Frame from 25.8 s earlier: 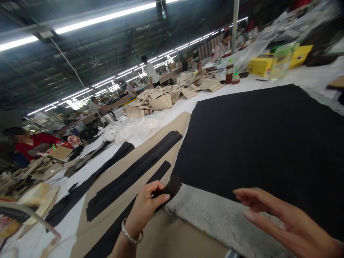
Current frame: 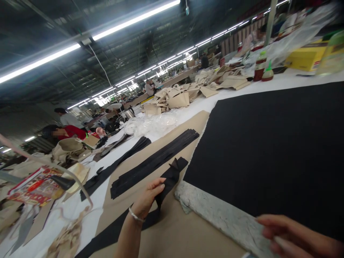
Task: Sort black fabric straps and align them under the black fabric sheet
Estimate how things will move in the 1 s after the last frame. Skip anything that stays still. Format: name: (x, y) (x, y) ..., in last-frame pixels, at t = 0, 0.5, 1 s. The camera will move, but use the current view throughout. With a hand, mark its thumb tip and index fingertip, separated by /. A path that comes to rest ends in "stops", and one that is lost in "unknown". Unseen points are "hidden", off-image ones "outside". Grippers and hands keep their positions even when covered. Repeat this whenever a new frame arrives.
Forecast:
black fabric strap: (163, 192) (164, 192) (171, 198)
left hand: (166, 186)/(167, 182) (164, 182)/(168, 184) (164, 178)/(163, 182)

